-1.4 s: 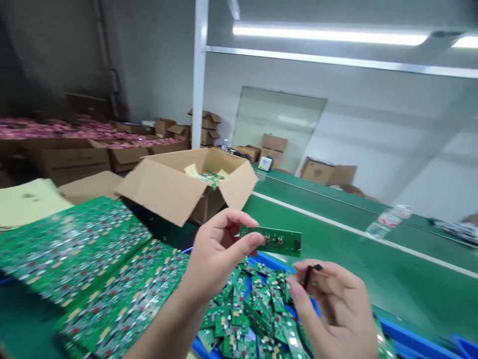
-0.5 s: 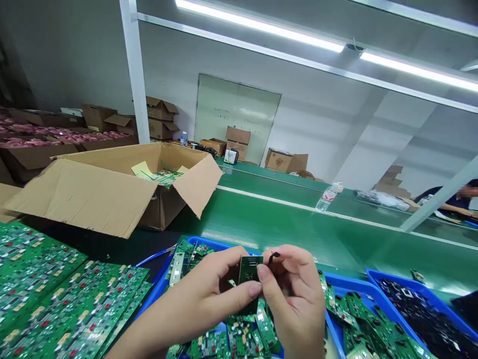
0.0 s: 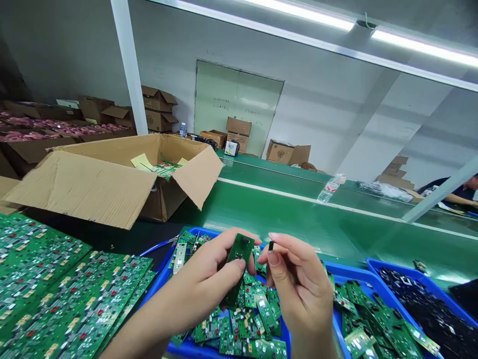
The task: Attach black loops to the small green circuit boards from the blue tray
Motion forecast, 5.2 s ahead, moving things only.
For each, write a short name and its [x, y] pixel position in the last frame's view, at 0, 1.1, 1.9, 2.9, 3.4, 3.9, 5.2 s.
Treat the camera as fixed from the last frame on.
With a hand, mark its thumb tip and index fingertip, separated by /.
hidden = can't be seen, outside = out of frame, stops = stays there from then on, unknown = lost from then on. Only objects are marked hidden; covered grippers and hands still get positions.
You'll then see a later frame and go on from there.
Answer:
small green circuit board: [238, 264] [238, 260] [253, 266] [246, 254] [246, 255] [228, 233] [252, 253]
thin black flexible strip: [270, 249] [272, 254] [268, 255] [281, 245] [283, 230] [240, 248] [272, 313]
left hand: [246, 260]/[258, 259] [249, 243]/[257, 260] [260, 263]/[246, 297] [240, 255]/[259, 242] [250, 264]/[263, 244] [225, 236]/[235, 223] [254, 271]/[268, 245]
right hand: [271, 260]/[272, 236] [267, 257]/[287, 215] [280, 254]/[278, 239] [265, 265]/[261, 249] [267, 274]/[265, 262] [326, 306]/[328, 242] [255, 257]/[257, 272]

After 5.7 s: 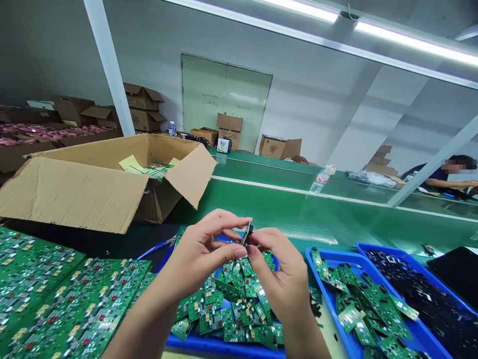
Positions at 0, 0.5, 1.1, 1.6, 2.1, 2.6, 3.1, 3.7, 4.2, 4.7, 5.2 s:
small green circuit board: [246, 234] [249, 237] [255, 248] [251, 259] [246, 241] [252, 245] [240, 231] [251, 240] [243, 224] [262, 234] hidden
thin black flexible strip: [252, 237] [268, 288] [270, 247] [267, 271] [260, 205] [267, 228] [231, 262] [264, 290] [255, 297] [264, 194] [311, 203]
left hand: [251, 250]/[253, 227] [251, 250]/[259, 230] [256, 260]/[267, 261] [258, 264]/[263, 278] [239, 243]/[256, 229] [247, 252]/[261, 233] [235, 235]/[249, 222] [243, 243]/[261, 232] [245, 238]/[253, 218] [263, 245]/[267, 248] [250, 259]/[251, 246]
right hand: [249, 250]/[242, 241] [257, 249]/[256, 261] [275, 237]/[275, 222] [280, 241]/[269, 245] [283, 247]/[278, 243] [271, 254]/[265, 256] outside [264, 252]/[262, 267] [242, 263]/[252, 274] [266, 233]/[283, 200] [312, 237]/[327, 211]

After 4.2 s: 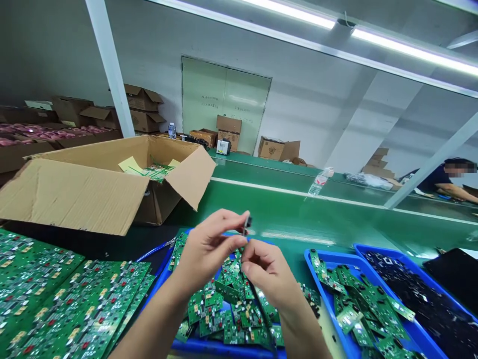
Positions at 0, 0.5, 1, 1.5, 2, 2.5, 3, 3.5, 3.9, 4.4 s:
small green circuit board: [245, 226] [263, 235] hidden hidden hidden hidden hidden hidden hidden hidden
thin black flexible strip: [258, 297] [265, 197] [311, 205] [289, 205] [265, 205] [273, 212] [265, 197] [256, 228] [225, 269] [245, 257]
small green circuit board: hidden hidden hidden hidden [250, 254] [255, 243] [254, 238] [198, 217] [227, 235] [230, 232]
left hand: [248, 240]/[255, 220] [265, 246]/[268, 250] [251, 261]/[252, 247] [251, 266]/[246, 256] [252, 266]/[248, 255] [242, 249]/[252, 248] [262, 251]/[254, 217] [220, 223]/[220, 219] [252, 239]/[244, 246] [253, 234]/[244, 246]
right hand: [244, 265]/[254, 275] [267, 235]/[284, 203] [312, 238]/[326, 213] unknown

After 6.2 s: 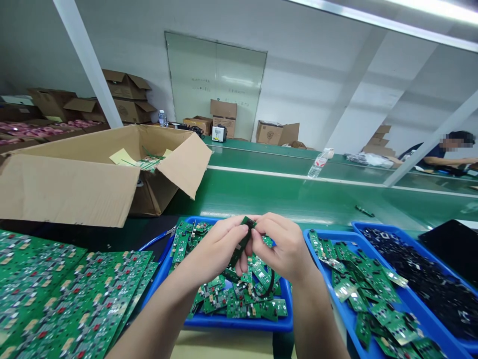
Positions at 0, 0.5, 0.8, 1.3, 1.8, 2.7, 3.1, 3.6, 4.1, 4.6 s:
thin black flexible strip: [272, 279] [270, 277] [275, 271] [279, 253] [282, 218] [273, 217] [254, 249] [296, 284] [286, 272] [276, 264]
small green circuit board: [241, 239] [242, 240] [242, 239] [242, 237] [254, 226] [247, 227] [231, 210] [247, 222] [253, 230] [245, 216]
left hand: [252, 227]/[253, 251] [254, 225]/[252, 247] [254, 221]/[252, 246] [252, 216]/[249, 249] [257, 229]/[263, 236] [252, 236]/[267, 211] [234, 217]/[245, 192] [248, 229]/[256, 207] [260, 242]/[262, 220] [252, 224]/[252, 206]
right hand: [256, 230]/[257, 248] [257, 230]/[258, 247] [260, 225]/[260, 235] [269, 224]/[256, 223] [297, 216]/[301, 197] [264, 243]/[252, 244] outside/[340, 348] [258, 235]/[255, 251] [254, 230]/[262, 243] [260, 225]/[258, 240]

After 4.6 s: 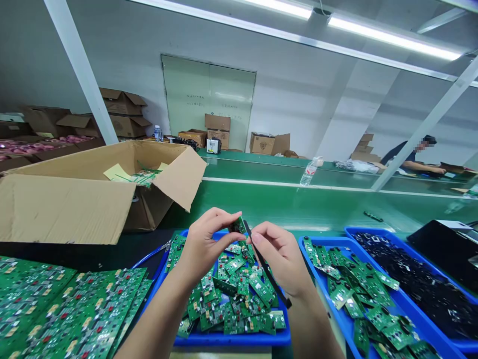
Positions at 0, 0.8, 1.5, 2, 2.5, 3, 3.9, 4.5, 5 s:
thin black flexible strip: [267, 271] [252, 256] [245, 228] [252, 212] [255, 210] [247, 269] [276, 279] [262, 211] [263, 185]
small green circuit board: [238, 226] [239, 236] [239, 240] [237, 234] [234, 231] [231, 226] [238, 239] [228, 224] [257, 241]
left hand: [245, 234]/[245, 217] [248, 240]/[250, 233] [244, 244]/[250, 228] [239, 241]/[248, 225] [238, 235]/[246, 220] [228, 229]/[238, 221] [234, 242]/[250, 227] [231, 239]/[240, 218] [249, 239]/[253, 225]
right hand: [251, 234]/[250, 249] [248, 229]/[251, 215] [255, 223]/[248, 228] [266, 225]/[262, 223] [251, 241]/[246, 243] [246, 240]/[241, 251] [245, 250]/[253, 264] [263, 234]/[257, 231] [267, 229]/[265, 201]

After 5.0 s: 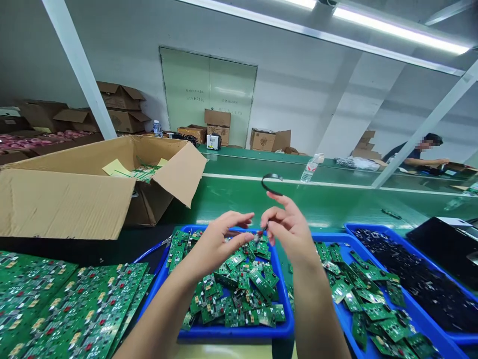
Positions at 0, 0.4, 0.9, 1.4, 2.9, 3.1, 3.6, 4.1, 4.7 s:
thin black flexible strip: [265, 181] [304, 213] [250, 203] [233, 199] [264, 237] [254, 267] [255, 268] [251, 241] [254, 228]
small green circuit board: hidden hidden [232, 246] [236, 233] [219, 227] [234, 237] [237, 243] [237, 241] [241, 245]
left hand: [250, 235]/[254, 221] [242, 258]/[239, 252] [235, 254]/[233, 248] [250, 238]/[248, 237] [232, 215]/[240, 213] [243, 226]/[252, 224] [249, 232]/[249, 252] [246, 225]/[244, 250] [247, 235]/[238, 263]
right hand: [268, 225]/[267, 197] [301, 227]/[304, 221] [257, 229]/[256, 210] [243, 232]/[237, 207] [262, 226]/[263, 237] [251, 237]/[253, 251] [250, 236]/[252, 251] [254, 228]/[254, 234] [259, 222]/[250, 224]

